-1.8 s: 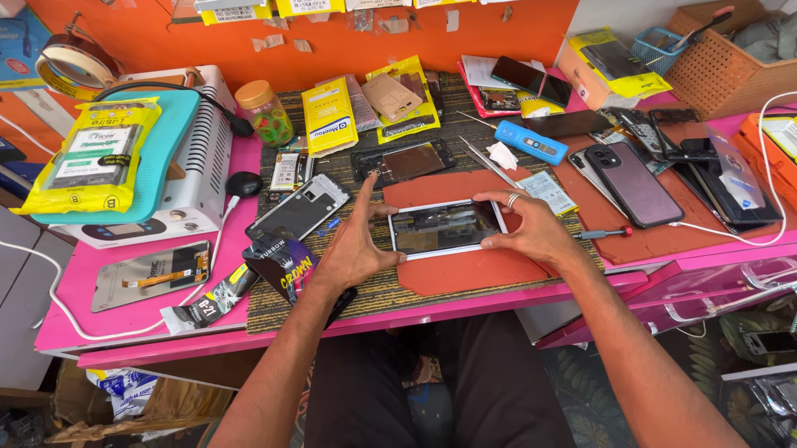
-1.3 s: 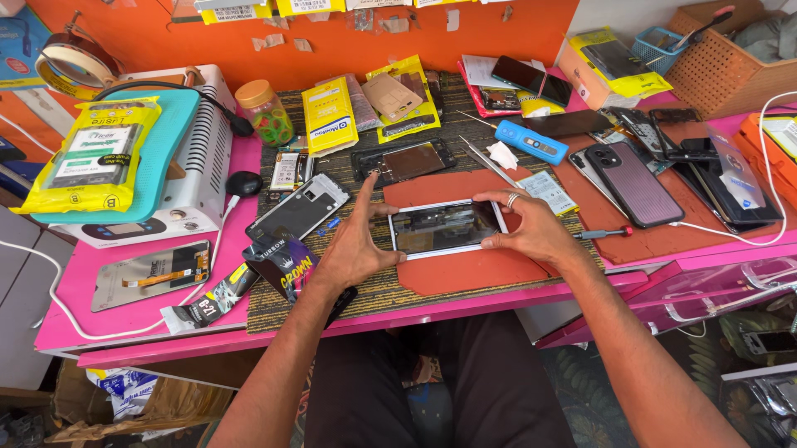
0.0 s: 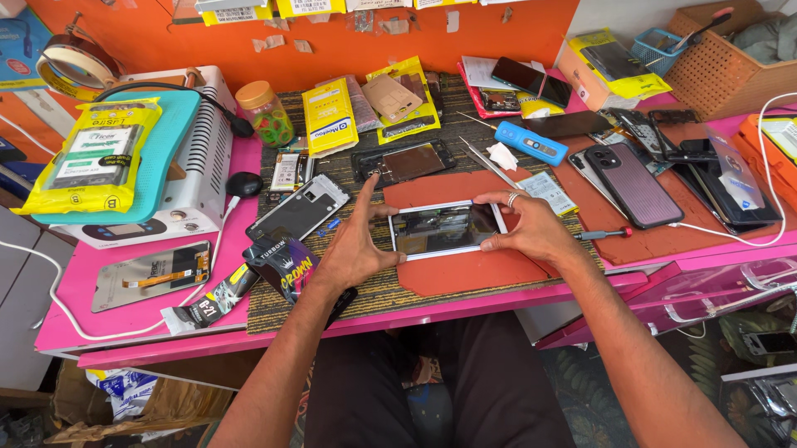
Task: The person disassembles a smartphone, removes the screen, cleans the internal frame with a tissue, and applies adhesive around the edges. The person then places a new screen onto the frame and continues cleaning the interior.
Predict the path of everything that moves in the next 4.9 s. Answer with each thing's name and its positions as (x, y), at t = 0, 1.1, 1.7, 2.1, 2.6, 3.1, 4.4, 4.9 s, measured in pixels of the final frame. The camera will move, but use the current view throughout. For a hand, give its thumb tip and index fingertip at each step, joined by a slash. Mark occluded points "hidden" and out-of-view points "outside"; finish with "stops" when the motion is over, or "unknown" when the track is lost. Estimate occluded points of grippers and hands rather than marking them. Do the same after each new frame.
right hand: (483, 253)/(475, 201) (482, 252)/(475, 202) (483, 253)/(476, 201) (508, 219)/(491, 202) (506, 214)/(488, 208) (508, 210)/(492, 210) (518, 222)/(496, 224) (517, 222)/(499, 227)

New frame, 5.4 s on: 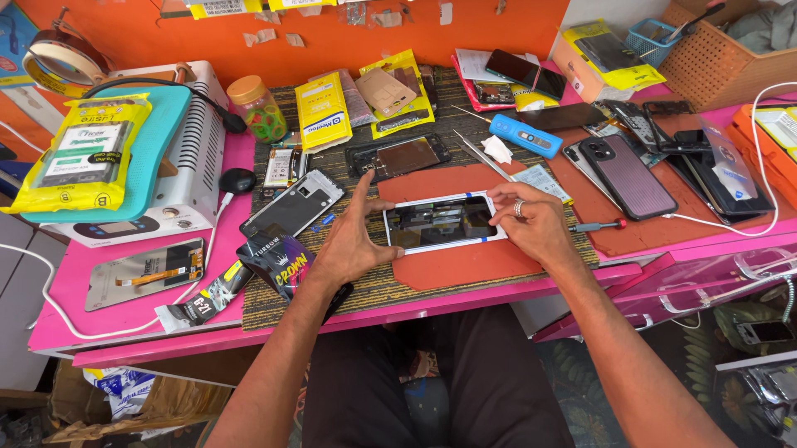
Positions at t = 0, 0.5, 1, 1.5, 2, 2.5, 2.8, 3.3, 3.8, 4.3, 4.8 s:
left hand: (401, 256)/(365, 169) (402, 257)/(365, 169) (403, 257)/(368, 169) (403, 257)/(368, 167) (403, 258)/(368, 168) (403, 258)/(368, 168) (403, 258)/(370, 170) (426, 258)/(415, 205) (442, 257)/(429, 202) (442, 254)/(428, 210) (443, 256)/(431, 201)
right hand: (507, 218)/(491, 218) (507, 218)/(492, 219) (510, 215)/(494, 214) (503, 214)/(487, 205) (473, 247)/(452, 231) (472, 250)/(459, 215) (461, 251)/(466, 198) (464, 246)/(476, 192) (466, 247)/(480, 187) stops

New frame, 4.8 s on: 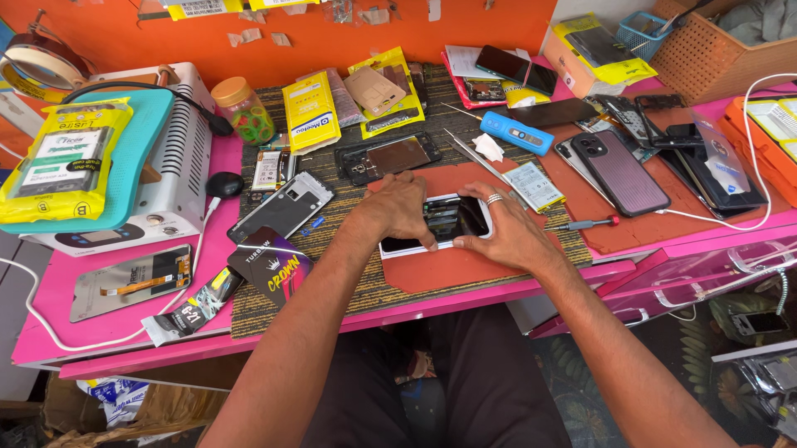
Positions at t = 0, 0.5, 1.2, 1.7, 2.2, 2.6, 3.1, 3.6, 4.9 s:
black phone screen: (440, 221) (441, 222) (441, 223) (440, 221) (445, 221) (449, 212) (446, 213) (460, 191) (531, 169)
black and silver phone frame: (283, 209) (283, 209) (283, 209) (283, 209) (283, 209) (301, 205) (319, 159) (426, 253) (452, 250)
Crown screen protector package: (271, 266) (271, 266) (271, 266) (271, 266) (271, 266) (303, 288) (292, 275) stops
white backing sheet with blue print: (423, 249) (423, 249) (423, 249) (423, 249) (423, 249) (423, 249) (423, 249) (423, 249) (484, 260)
left hand: (431, 256)/(418, 200) (431, 255)/(420, 192) (428, 255)/(423, 209) (426, 261)/(425, 193) (433, 222)/(421, 158) (319, 204)/(293, 164) (326, 193)/(302, 138) (437, 288)/(454, 222) (450, 297)/(444, 202)
right hand: (454, 245)/(468, 185) (455, 247)/(470, 185) (456, 245)/(469, 185) (456, 246)/(471, 184) (458, 251)/(469, 184) (460, 245)/(478, 179) (457, 245)/(476, 180) (474, 212)/(494, 170) (536, 194)/(559, 170)

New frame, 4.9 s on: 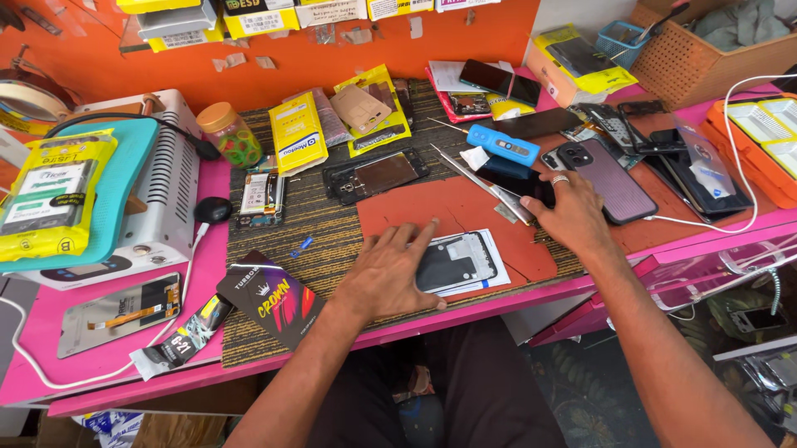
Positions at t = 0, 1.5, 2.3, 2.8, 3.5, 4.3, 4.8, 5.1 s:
black phone screen: (516, 180) (509, 206) stops
Crown screen protector package: (270, 297) (224, 187) (255, 220) stops
white tissue: (474, 158) (466, 161) (462, 154) (462, 195) (391, 250) (471, 229) (512, 268) (502, 265)
white backing sheet with blue print: (471, 276) (420, 301) stops
left hand: (441, 312)/(431, 217) (230, 190)/(202, 187) (411, 307)/(391, 222) (413, 304)/(380, 212) (408, 302)/(359, 209) stops
right hand: (524, 203)/(546, 178) (469, 167)/(467, 154) (478, 144)/(476, 141) (451, 185)/(452, 166) (386, 253)/(377, 237) (465, 224)/(467, 204) (507, 269)/(514, 249) (496, 269)/(496, 261)

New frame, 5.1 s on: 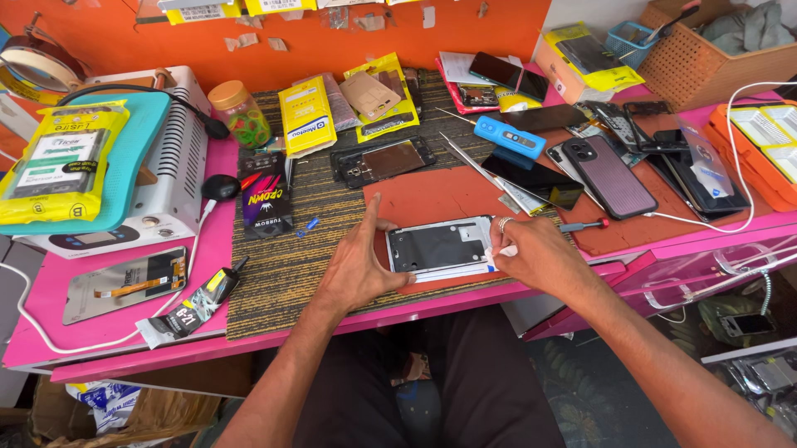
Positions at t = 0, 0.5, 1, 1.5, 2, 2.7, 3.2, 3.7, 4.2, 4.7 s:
white tissue: (507, 251) (450, 267) (485, 239) (425, 259) (408, 273) (459, 265) (555, 208) (564, 166) (573, 175) (573, 175)
left hand: (408, 282)/(369, 193) (407, 283)/(374, 196) (406, 265)/(389, 200) (405, 243)/(403, 226) (400, 242)/(404, 225) (399, 242)/(406, 226) (397, 240)/(405, 223) (438, 271)/(421, 219) (467, 229)/(465, 219) (465, 228)/(461, 224)
right hand: (500, 256)/(501, 248) (434, 269)/(435, 262) (477, 195)/(479, 204) (424, 259)/(420, 253) (415, 278)/(399, 273) (482, 274)/(457, 264) (553, 212)/(547, 197) (559, 198)/(561, 189) (513, 226)/(511, 219) (526, 208)/(534, 198)

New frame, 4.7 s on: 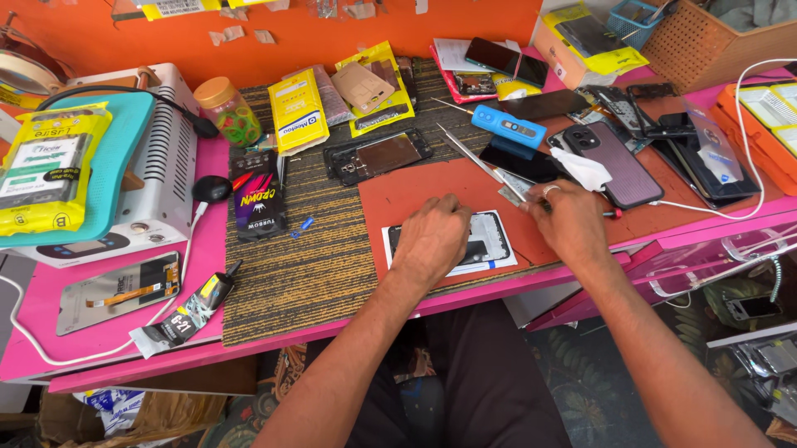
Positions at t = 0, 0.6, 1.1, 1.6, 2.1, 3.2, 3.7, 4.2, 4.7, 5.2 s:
black phone screen: (526, 164) (526, 164) (518, 163) (521, 177) (488, 159) (403, 195) (402, 198) stops
white phone battery: (518, 188) (452, 194) (300, 231) stops
small red-capped screwdriver: (611, 214) (611, 214) (588, 253) hidden hidden hidden hidden hidden hidden hidden
left hand: (461, 226)/(457, 222) (440, 177)/(438, 173) (290, 218)/(286, 198) (326, 216)/(319, 192) (398, 200)/(396, 190) (370, 222)/(359, 186) (361, 218)/(364, 190) (359, 201)/(362, 188) (356, 189)/(361, 186) (359, 206)/(357, 192)
right hand: (524, 203)/(532, 192) (473, 219)/(472, 206) (527, 198)/(545, 157) (524, 202)/(535, 180) (491, 206)/(531, 145) (438, 220)/(405, 175) (424, 226)/(415, 202) (406, 224)/(403, 205) (390, 221)/(380, 207) (392, 215)/(382, 206)

